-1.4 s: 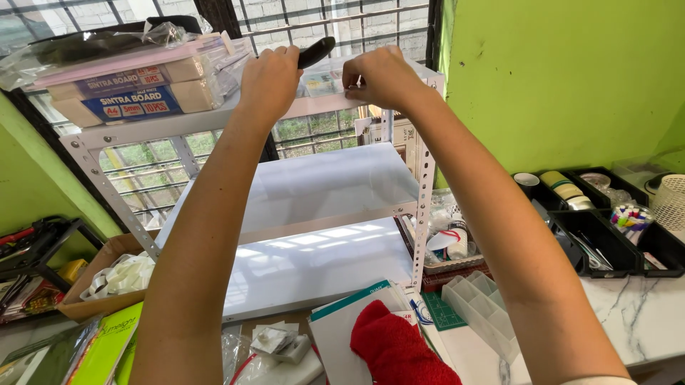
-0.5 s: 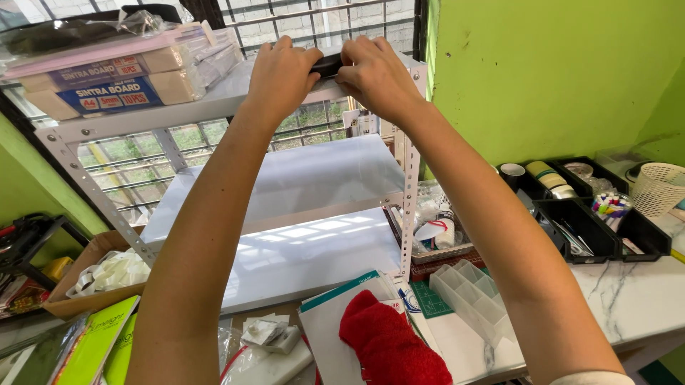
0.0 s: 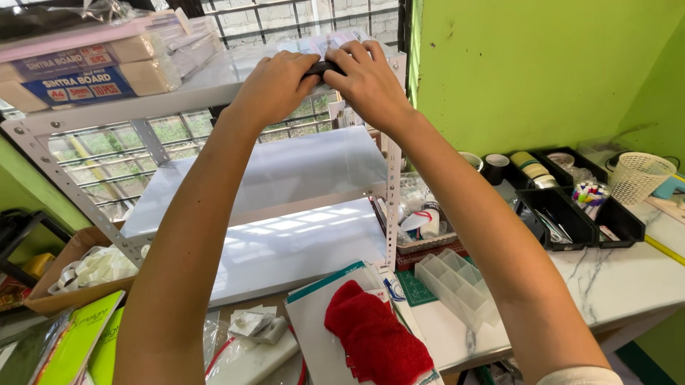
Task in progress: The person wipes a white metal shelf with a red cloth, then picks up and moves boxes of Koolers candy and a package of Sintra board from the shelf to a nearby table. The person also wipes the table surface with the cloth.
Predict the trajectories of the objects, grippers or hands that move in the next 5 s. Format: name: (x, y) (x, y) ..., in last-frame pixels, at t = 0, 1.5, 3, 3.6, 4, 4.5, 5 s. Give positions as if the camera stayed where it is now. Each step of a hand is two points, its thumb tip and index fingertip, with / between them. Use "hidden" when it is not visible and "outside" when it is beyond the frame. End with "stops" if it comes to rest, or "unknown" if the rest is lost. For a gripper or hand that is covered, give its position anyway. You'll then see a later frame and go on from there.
black remote control: (320, 70) (585, 231) (534, 256) (536, 271) (547, 278) stops
clear plastic packet with orange and white label: (324, 48) (575, 238) (510, 232) stops
left hand: (315, 80)/(313, 70) (557, 232)/(556, 221) (534, 272)/(519, 259) (533, 264)/(535, 247) (500, 245)/(500, 227) (380, 274)/(378, 249) (223, 256)/(223, 233)
right hand: (340, 85)/(332, 77) (595, 253)/(611, 223) (533, 253)/(527, 254) (532, 254)/(533, 245) (499, 237)/(498, 217) (382, 273)/(370, 240) (228, 268)/(216, 229)

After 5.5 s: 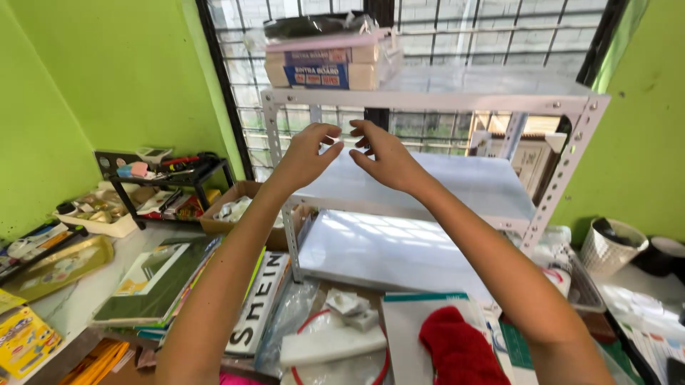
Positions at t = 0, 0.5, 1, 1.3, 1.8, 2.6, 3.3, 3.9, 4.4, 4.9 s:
stack of Sintra board packs topped with a black roll: (324, 56) (340, 58) (334, 57) (332, 57) (326, 57) (326, 70) (322, 73) (315, 86) (309, 97) (299, 127)
left hand: (340, 145)/(339, 132) (313, 99)/(290, 78) (313, 88)/(287, 75) (312, 88)/(286, 76) (306, 85)/(281, 79) (269, 85)/(287, 89) (260, 85)/(296, 88) (246, 88)/(295, 98) (245, 98)/(283, 110) (232, 140)/(270, 145)
right hand: (351, 156)/(350, 127) (374, 95)/(397, 62) (372, 89)/(398, 71) (364, 89)/(395, 75) (371, 84)/(394, 77) (399, 79)/(402, 84) (402, 83)/(392, 84) (391, 77)/(384, 97) (389, 83)/(374, 97) (392, 128)/(384, 130)

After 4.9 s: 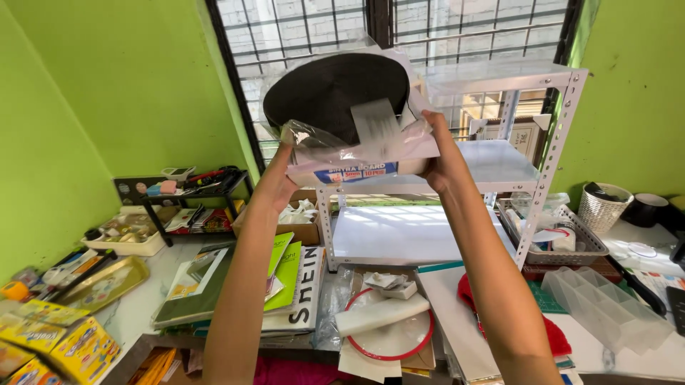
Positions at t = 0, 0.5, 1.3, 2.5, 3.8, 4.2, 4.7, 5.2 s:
stack of Sintra board packs topped with a black roll: (349, 118) (356, 200) outside outside outside outside outside outside
left hand: (283, 136)/(309, 142) (281, 246)/(283, 223) outside outside outside outside outside outside
right hand: (430, 111)/(414, 117) (460, 193)/(429, 189) outside outside outside outside outside outside

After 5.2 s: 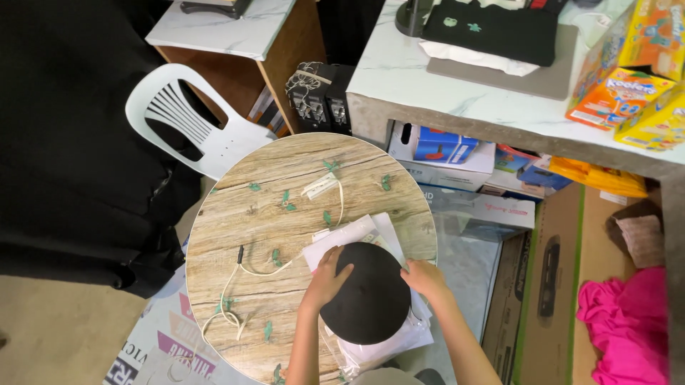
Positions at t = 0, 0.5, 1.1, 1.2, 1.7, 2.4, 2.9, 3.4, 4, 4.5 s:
left hand: (352, 266)/(341, 246) (429, 288)/(425, 261) outside outside outside unknown
right hand: (402, 272)/(409, 268) (455, 290)/(459, 273) outside outside outside unknown

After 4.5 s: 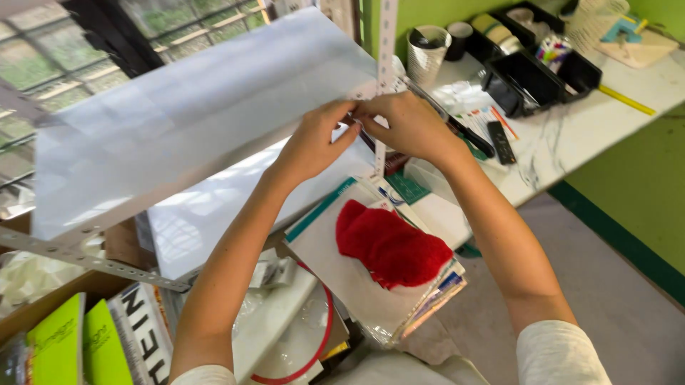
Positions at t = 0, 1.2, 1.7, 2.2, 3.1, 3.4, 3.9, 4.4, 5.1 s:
red cloth: (390, 246) (369, 105) outside outside outside outside outside outside outside
left hand: (359, 127)/(361, 111) (337, 88)/(344, 67) outside outside outside outside outside outside outside
right hand: (365, 124)/(357, 114) (366, 146)/(368, 99) outside outside outside outside outside unknown

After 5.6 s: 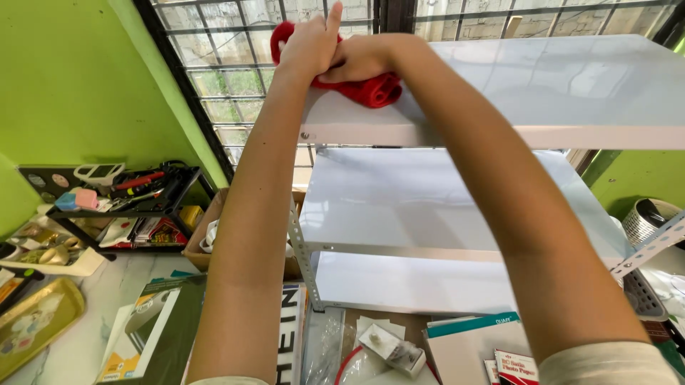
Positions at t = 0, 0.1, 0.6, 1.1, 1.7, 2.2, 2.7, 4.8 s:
red cloth: (340, 71) (339, 75) (332, 63) (407, 54) (416, 59) (515, 65) (541, 40) (629, 88)
left hand: (332, 37)/(333, 4) (328, 43)/(332, 11) (318, 47)/(316, 42) (345, 49)/(332, 64) (401, 10)/(396, 15) (526, 18)/(502, 23) outside (665, 19)/(642, 38)
right hand: (325, 76)/(321, 74) (317, 80)/(317, 73) (306, 29)/(316, 22) (392, 44)/(395, 38) (423, 34)/(411, 37) (507, 64)/(495, 55) outside/(519, 3) (646, 91)/(620, 79)

